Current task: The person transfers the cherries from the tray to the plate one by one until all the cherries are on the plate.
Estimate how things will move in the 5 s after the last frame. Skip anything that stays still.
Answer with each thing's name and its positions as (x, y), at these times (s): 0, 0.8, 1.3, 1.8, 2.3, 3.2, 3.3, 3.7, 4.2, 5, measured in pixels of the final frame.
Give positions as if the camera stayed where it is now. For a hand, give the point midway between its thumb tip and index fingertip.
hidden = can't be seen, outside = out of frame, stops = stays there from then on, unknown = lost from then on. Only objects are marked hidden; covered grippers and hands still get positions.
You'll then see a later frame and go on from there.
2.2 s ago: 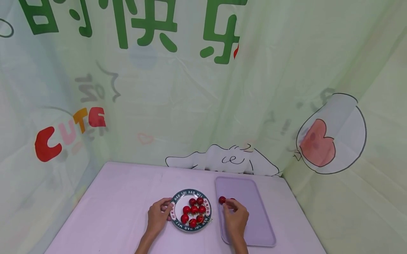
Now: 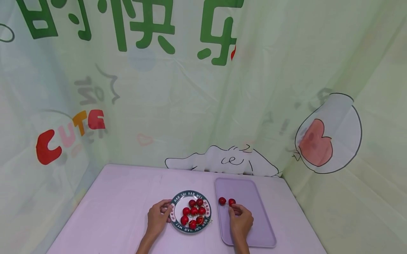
dark red cherry: (222, 201) (223, 201) (224, 200) (219, 201) (218, 200) (209, 200) (208, 200) (205, 200) (199, 201) (190, 204)
right hand: (240, 205) (239, 206) (239, 203) (238, 201) (237, 199) (229, 199) (228, 199) (225, 199) (219, 199) (210, 201)

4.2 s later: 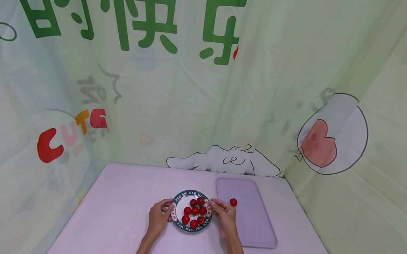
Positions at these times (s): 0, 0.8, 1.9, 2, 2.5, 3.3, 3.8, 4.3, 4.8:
dark red cherry: (200, 200) (191, 204) (184, 207) (184, 208) (181, 212) stops
right hand: (221, 199) (212, 201) (203, 205) (202, 205) (197, 208) (197, 209) (208, 206) (220, 204) (228, 203)

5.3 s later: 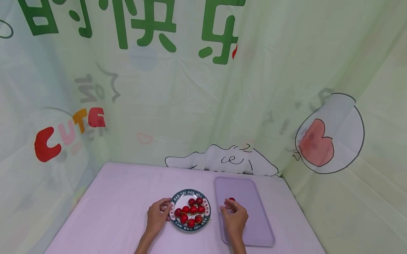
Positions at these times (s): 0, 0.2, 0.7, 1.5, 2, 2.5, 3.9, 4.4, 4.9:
red cherry: (231, 200) (231, 200) (231, 200) (232, 201) (231, 202) (228, 202) (221, 203) (219, 202) (216, 203)

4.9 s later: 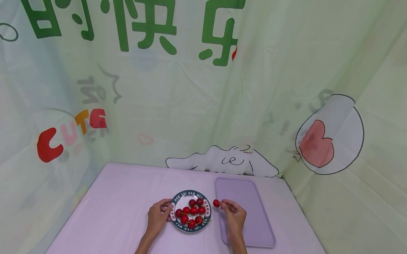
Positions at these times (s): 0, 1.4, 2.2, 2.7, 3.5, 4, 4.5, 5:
red cherry: (216, 203) (210, 202) (204, 201) (200, 201) (196, 200) (193, 200) (191, 202) (189, 202)
right hand: (232, 201) (226, 200) (219, 199) (216, 198) (213, 197) (210, 196) (206, 197) (204, 198)

